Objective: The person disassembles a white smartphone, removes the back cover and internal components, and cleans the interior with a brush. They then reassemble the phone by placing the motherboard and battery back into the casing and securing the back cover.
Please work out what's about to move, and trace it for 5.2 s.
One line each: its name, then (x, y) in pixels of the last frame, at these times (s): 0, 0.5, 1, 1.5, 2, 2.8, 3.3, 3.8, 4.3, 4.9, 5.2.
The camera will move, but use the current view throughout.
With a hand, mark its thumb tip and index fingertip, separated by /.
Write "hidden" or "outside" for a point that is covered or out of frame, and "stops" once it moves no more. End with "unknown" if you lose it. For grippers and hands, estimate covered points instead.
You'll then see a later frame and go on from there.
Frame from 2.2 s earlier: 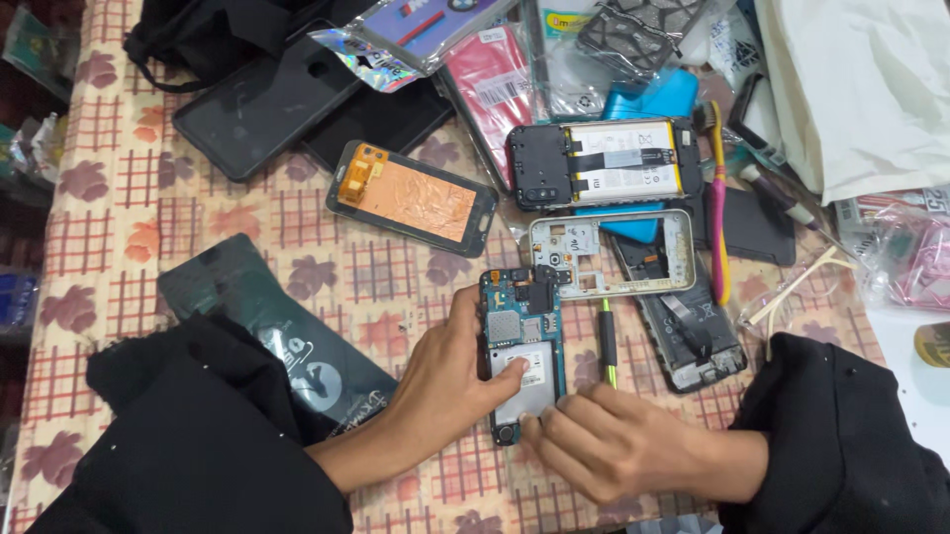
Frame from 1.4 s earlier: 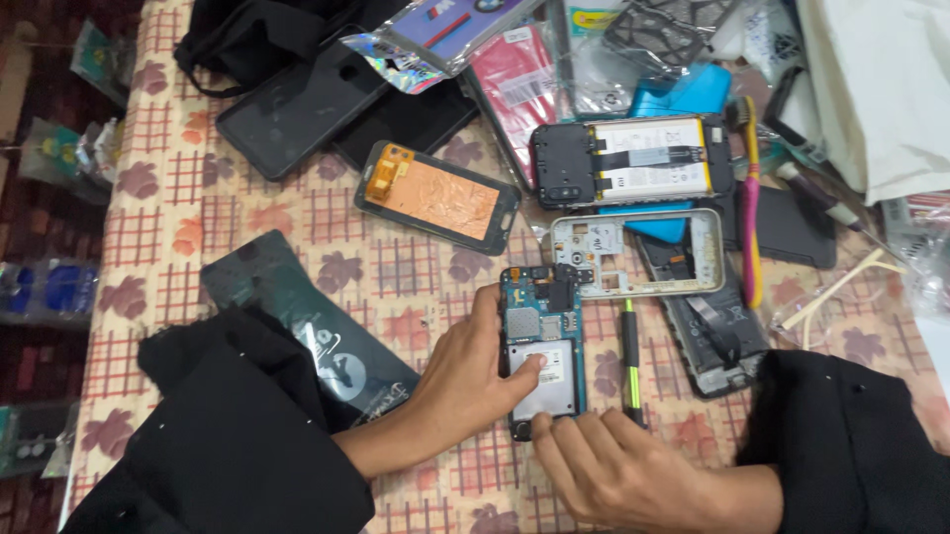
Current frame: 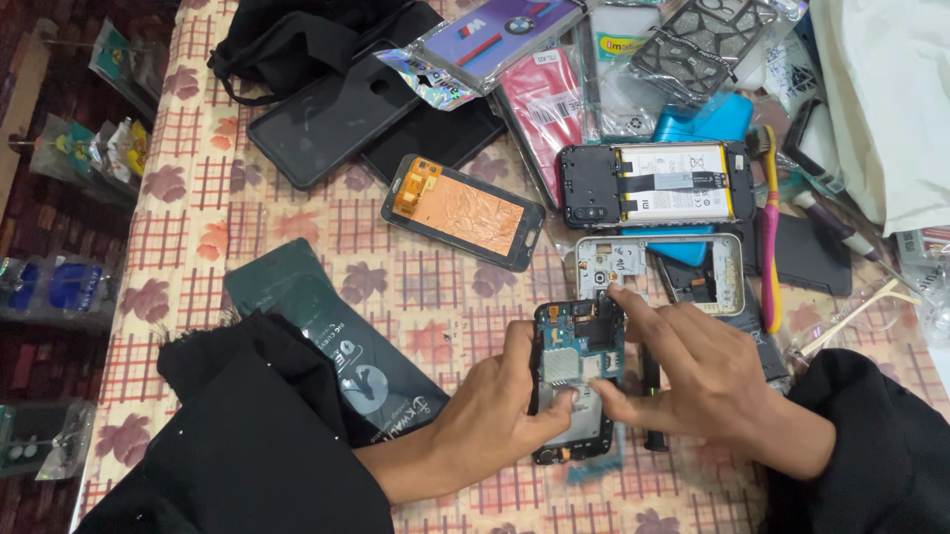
black phone chassis with white label: (574, 381) (569, 379) (577, 379) (576, 376) (576, 379) (576, 383) (579, 389) (563, 404) (550, 424) (556, 415) (556, 412)
blue phone motherboard: (583, 360) (572, 349) (581, 353) (580, 349) (583, 355) (754, 258) (752, 264) (727, 271) stops
white phone housing frame: (659, 274) (659, 274) (659, 274) (659, 274) (659, 274) (659, 274) (659, 274) (659, 274) (659, 274) (691, 235) (694, 234)
yellow and pink toothbrush: (772, 227) (772, 227) (772, 227) (772, 227) (772, 227) (772, 227) (772, 227) (806, 198) (688, 318) (701, 292) (699, 304)
left hand: (569, 399)/(539, 345) (566, 394)/(537, 335) (572, 401)/(547, 342) (571, 395)/(544, 335) (573, 397)/(549, 343) (573, 401)/(520, 284) (570, 406)/(525, 294) (558, 426)/(540, 337) (534, 445)/(543, 355) (545, 433)/(542, 356) (550, 426)/(545, 354)
right hand: (600, 375)/(618, 284) (619, 383)/(620, 292) (616, 391)/(630, 303) (601, 371)/(627, 347) (601, 382)/(608, 363) (778, 294)/(785, 254) (749, 285)/(756, 250) (790, 192)/(813, 192) (655, 343)/(658, 304) (682, 292)/(694, 269) (673, 311)/(694, 268)

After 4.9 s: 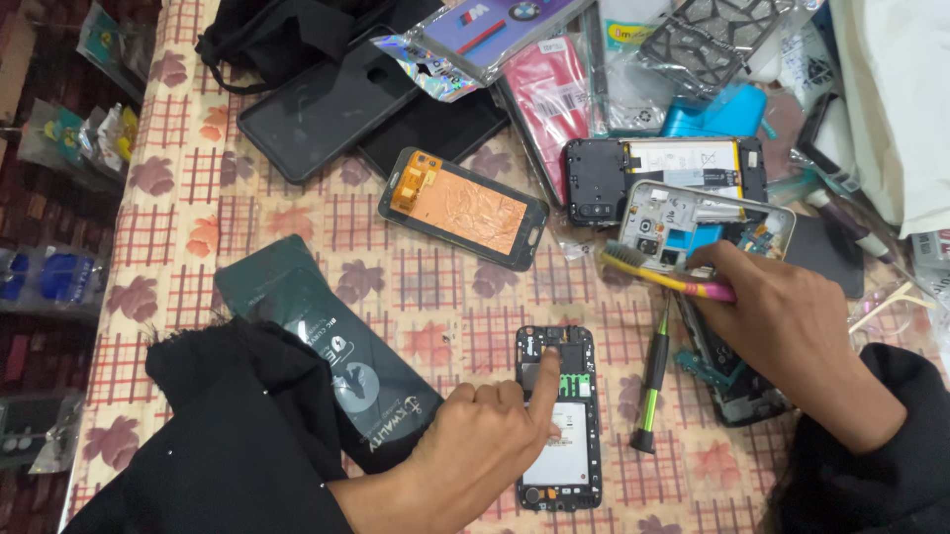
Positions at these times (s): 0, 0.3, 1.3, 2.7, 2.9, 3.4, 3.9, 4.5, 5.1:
black phone chassis with white label: (560, 417) (560, 413) (556, 396) (556, 396) (556, 396) (556, 396) (560, 388) (567, 352) (565, 355)
yellow and pink toothbrush: (712, 291) (710, 303) (663, 339) (646, 338) (667, 339) (702, 353) (715, 392) (711, 379) (696, 419)
left hand: (549, 435)/(546, 356) (553, 427)/(549, 354) (563, 475)/(564, 421) (560, 486)/(557, 436) (558, 489)/(557, 437) (562, 480)/(562, 434) (559, 484)/(551, 444) (536, 447)/(562, 384) (534, 453)/(568, 393)
right hand: (693, 290)/(705, 267) (683, 310)/(706, 266) (656, 349)/(644, 325) (653, 365)/(626, 339) (669, 369)/(645, 339) (709, 371)/(681, 350) (717, 390)/(680, 384) (716, 401)/(690, 378) (681, 440)/(643, 407)

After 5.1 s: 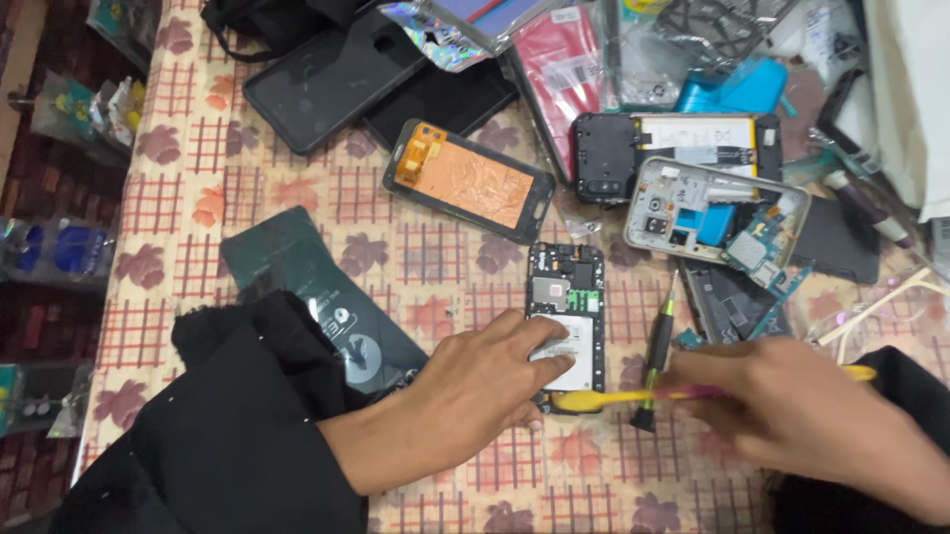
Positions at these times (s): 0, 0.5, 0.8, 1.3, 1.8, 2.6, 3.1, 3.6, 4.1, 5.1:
black phone chassis with white label: (566, 326) (566, 326) (566, 326) (566, 326) (552, 364) stops
blue phone motherboard: (762, 255) (766, 254) (763, 253) (758, 223) (554, 304) (566, 300) (565, 328) (557, 326) stops
yellow and pink toothbrush: (695, 392) (839, 226) (839, 235) (916, 210) (646, 273) (651, 299) (652, 328) (647, 334) (624, 337) (616, 336)
left hand: (529, 423)/(565, 364) (530, 424)/(562, 362) (528, 419)/(563, 372) (529, 420)/(564, 384) (510, 464)/(525, 429) (499, 441)/(527, 400) (516, 457)/(537, 390) (486, 444)/(519, 391) (493, 443)/(524, 403) (485, 442)/(510, 418)
right hand: (678, 412)/(641, 379) (783, 279)/(830, 247) (772, 304)/(833, 239) (803, 243)/(815, 207) (596, 300)/(601, 272) (608, 338)/(614, 304) (602, 370)/(611, 328) (595, 369)/(604, 325) (593, 367)/(600, 318) (588, 359)/(599, 316)

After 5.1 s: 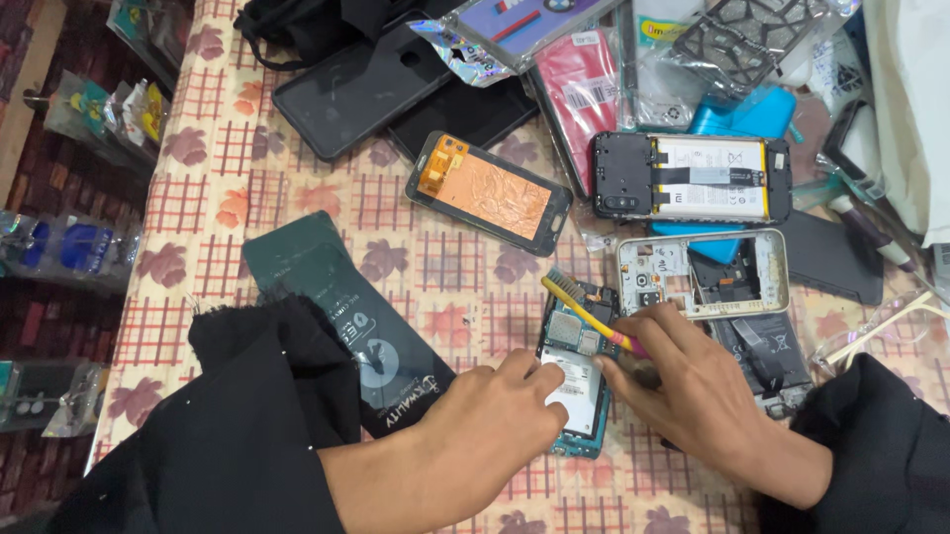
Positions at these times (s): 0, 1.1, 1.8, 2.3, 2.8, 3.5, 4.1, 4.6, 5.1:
blue phone motherboard: (577, 331) (577, 325) (585, 326) (606, 321) (588, 320) (561, 326) (565, 315) stops
yellow and pink toothbrush: (632, 347) (630, 342) (628, 371) (622, 323) (602, 306) stops
left hand: (502, 448)/(527, 424) (514, 448)/(536, 421) (506, 445)/(544, 413) (523, 444)/(527, 420) (536, 454)/(527, 430) (513, 429)/(526, 414) (513, 434)/(522, 420) (507, 437)/(516, 427) (520, 446)/(520, 428)
right hand: (603, 370)/(616, 327) (603, 399)/(615, 324) (602, 399)/(602, 332) (614, 331)/(585, 289) (596, 318)/(559, 274) (586, 323)/(562, 278) (578, 324)/(563, 273) stops

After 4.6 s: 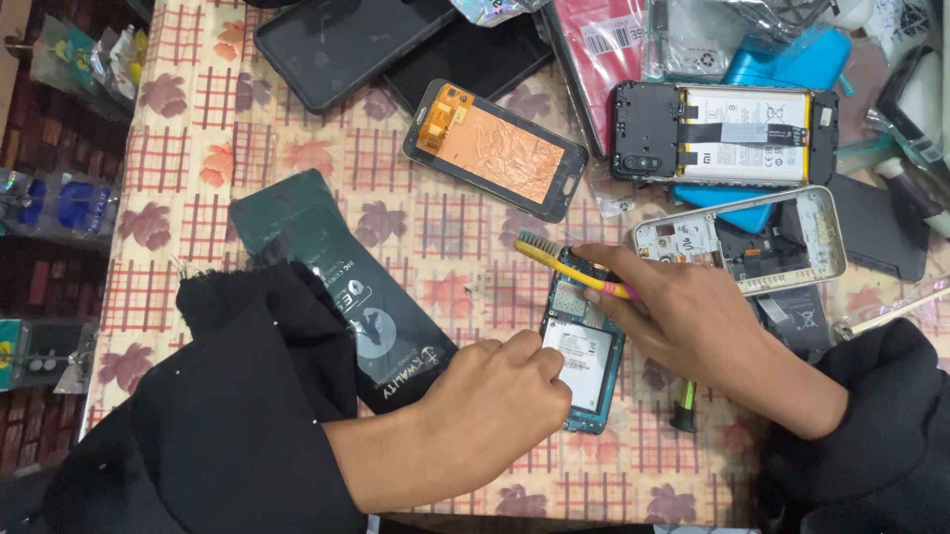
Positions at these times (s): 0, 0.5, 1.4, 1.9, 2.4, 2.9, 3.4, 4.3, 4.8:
blue phone motherboard: (583, 306) (579, 300) (585, 305) (585, 311) (597, 366) stops
white phone housing frame: (738, 245) (738, 245) (738, 245) (738, 245) (738, 245) (724, 248) (747, 216) (675, 285) (646, 306)
yellow and pink toothbrush: (619, 291) (617, 287) (618, 285) (614, 293) (633, 289) (734, 251) (751, 228) (856, 259) (744, 260)
left hand: (514, 415)/(523, 405) (527, 426)/(527, 408) (538, 404)/(541, 401) (545, 409)/(537, 406) (516, 403)/(530, 396) (560, 462)/(579, 437) (584, 465)/(576, 444) (581, 440)/(569, 425) (589, 463)/(556, 456)
right hand: (597, 304)/(580, 244) (592, 304)/(578, 240) (593, 300)/(578, 239) (595, 308)/(581, 246) (609, 307)/(595, 244) (707, 305)/(707, 201) (713, 276)/(745, 212) (753, 268)/(748, 248) (696, 287)/(694, 271)

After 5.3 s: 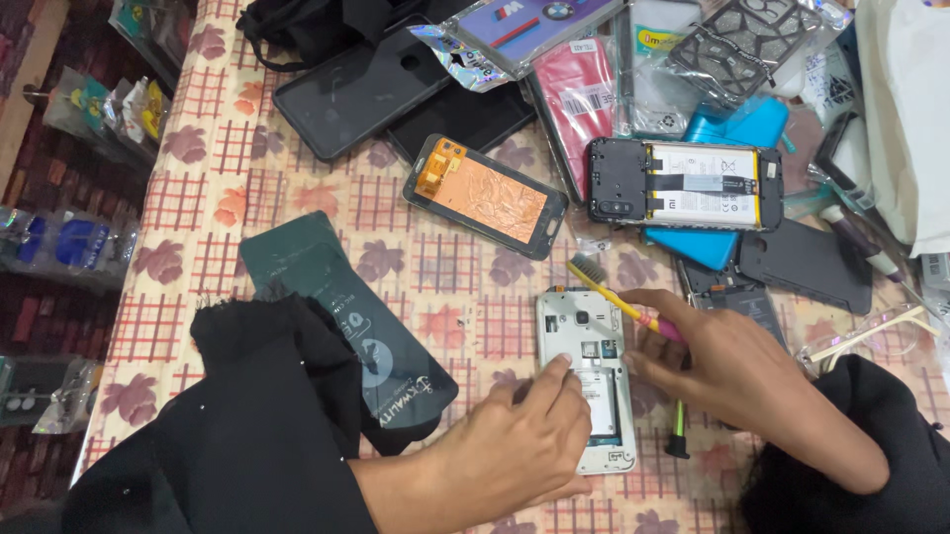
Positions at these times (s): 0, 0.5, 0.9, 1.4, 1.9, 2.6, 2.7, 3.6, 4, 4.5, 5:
black phone chassis with white label: (592, 389) (592, 389) (592, 389) (592, 389) (592, 389) (592, 389) (592, 389) (610, 369) (610, 401) (616, 395) (613, 380)
white phone housing frame: (586, 381) (590, 370) (590, 372) (585, 374) (592, 394) (592, 393) (593, 393) (619, 361) (616, 392) (620, 386) (613, 370)
yellow and pink toothbrush: (663, 329) (659, 319) (652, 319) (638, 308) (642, 306) (629, 316) (625, 314) (706, 292) (695, 320) (718, 320) (689, 329)
left hand: (592, 493)/(565, 398) (584, 473)/(580, 397) (579, 471)/(569, 375) (577, 481)/(564, 373) (579, 485)/(568, 390) (580, 485)/(570, 396) (581, 490)/(570, 395) (605, 417)/(589, 293) (588, 371)/(592, 346) (589, 373)/(592, 361) (588, 368)/(586, 352)
right hand: (629, 363)/(631, 295) (621, 353)/(624, 280) (612, 372)/(610, 275) (607, 378)/(606, 277) (601, 382)/(619, 290) (597, 349)/(621, 299) (598, 337)/(623, 300) (653, 320)/(672, 267) (646, 339)/(659, 291) (653, 345)/(672, 286) (636, 365)/(643, 329)

